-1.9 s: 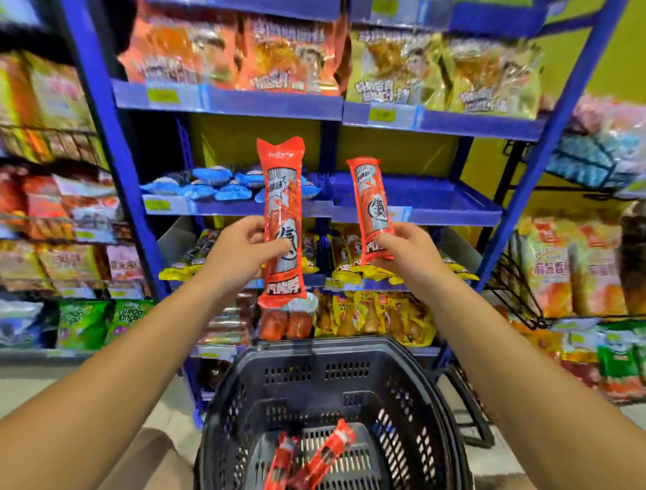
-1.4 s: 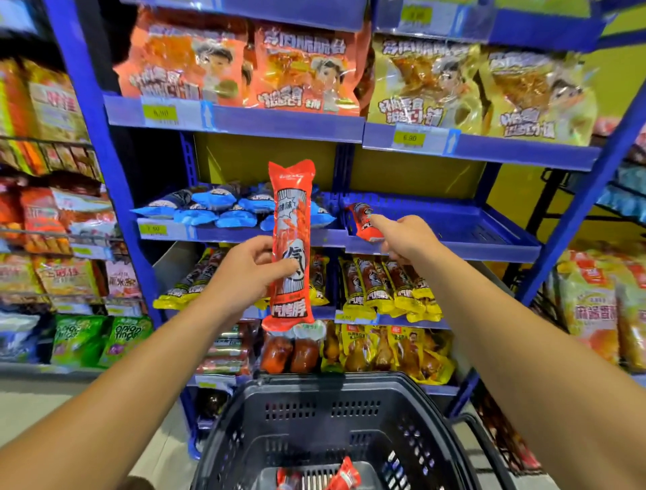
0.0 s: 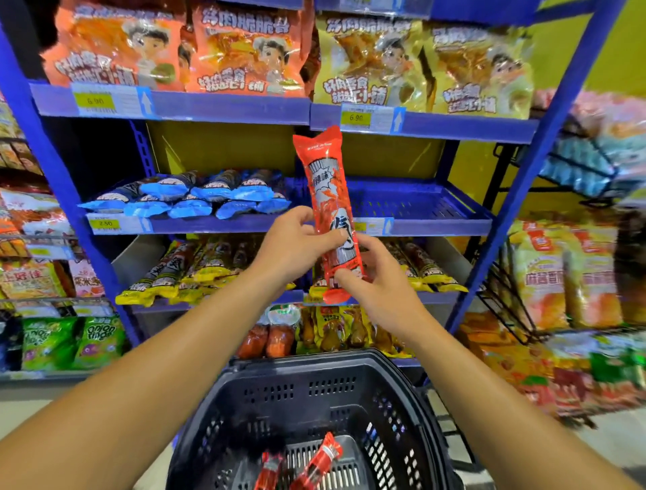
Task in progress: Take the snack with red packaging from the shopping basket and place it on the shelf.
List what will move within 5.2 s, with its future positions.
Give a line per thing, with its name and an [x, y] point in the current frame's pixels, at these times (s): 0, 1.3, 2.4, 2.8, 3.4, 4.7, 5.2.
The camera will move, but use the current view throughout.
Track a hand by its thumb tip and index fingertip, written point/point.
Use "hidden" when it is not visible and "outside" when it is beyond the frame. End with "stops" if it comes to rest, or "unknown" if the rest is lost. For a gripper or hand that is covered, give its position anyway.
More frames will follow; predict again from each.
red snack packet: [331, 214] [359, 199] [354, 202] [354, 202] hidden hidden hidden
red snack packet: [268, 473] [268, 473] [268, 473] [268, 473] [268, 473] [283, 482] [294, 447]
red snack packet: [317, 464] [317, 464] [317, 464] [317, 464] [317, 464] [332, 489] [339, 472]
left hand: [345, 232]/[334, 224] [329, 212]/[331, 200] [340, 240]/[340, 203] [315, 348]/[309, 307] [278, 475]/[269, 439] outside [296, 463]/[300, 456]
right hand: [336, 273]/[340, 238] [359, 211]/[361, 189] [355, 246]/[368, 201] [337, 380]/[341, 325] [326, 482]/[327, 435] outside/[314, 460] [324, 453]/[319, 459]

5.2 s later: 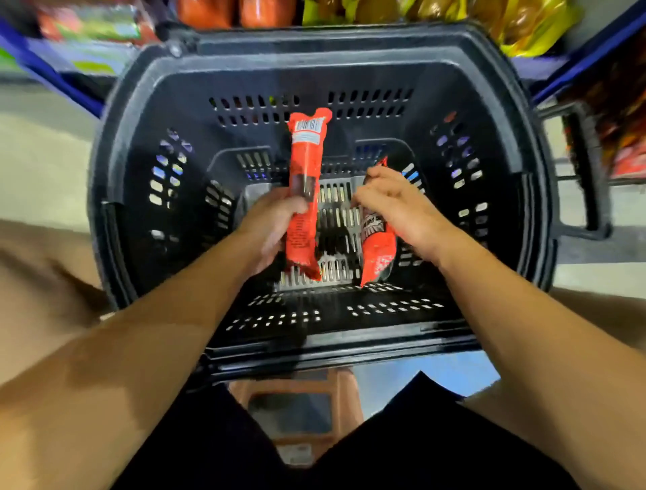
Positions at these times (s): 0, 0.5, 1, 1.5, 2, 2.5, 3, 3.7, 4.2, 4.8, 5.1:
red snack packet: [304, 192] [284, 270] [290, 336] [276, 314] [280, 353] [250, 333] [179, 232] [246, 262] hidden hidden hidden
red snack packet: [376, 228] [426, 242] [424, 252] [445, 247] [474, 210] [411, 221] [392, 174] [408, 193] hidden hidden hidden
left hand: [308, 209]/[313, 200] [312, 230]/[313, 218] [317, 231]/[322, 228] [304, 203]/[305, 154] [293, 163]/[281, 80] [241, 153]/[186, 152] [231, 218]/[240, 215] [301, 263]/[307, 226] unknown
right hand: [352, 201]/[343, 207] [403, 214]/[453, 88] [390, 217]/[423, 131] [453, 144]/[427, 135] [489, 135]/[499, 144] [432, 189]/[439, 180] [428, 192]/[431, 198] [375, 282]/[358, 245] outside unknown

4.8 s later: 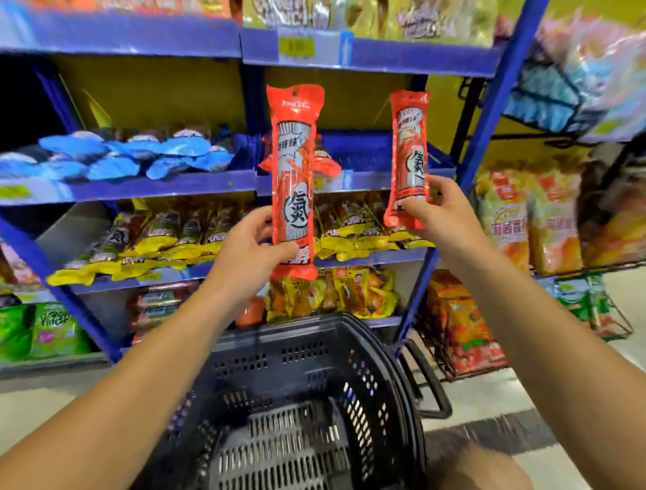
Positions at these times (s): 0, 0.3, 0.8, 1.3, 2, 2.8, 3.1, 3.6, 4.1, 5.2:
red snack packet: [294, 182] [277, 158] [269, 159] [279, 169] [375, 151] [387, 149] [386, 145] [383, 145] [382, 145] [369, 134]
red snack packet: [408, 160] [363, 150] [344, 147] [345, 148] [351, 144] stops
left hand: [296, 248]/[298, 211] [282, 218]/[281, 185] [271, 216]/[273, 185] [281, 221]/[280, 192] [357, 211]/[355, 172] [320, 163]/[318, 132] [326, 166]/[321, 141] [360, 160]/[358, 134] [365, 159]/[362, 146] [317, 187]/[306, 152]
right hand: [401, 200]/[414, 182] [372, 155]/[377, 144] [352, 147]/[360, 146] [358, 148]/[364, 145] [368, 172]/[384, 149] [394, 137]/[397, 141] [405, 152]/[406, 140] [388, 156]/[391, 140] [391, 161]/[389, 142] [354, 180]/[353, 149]

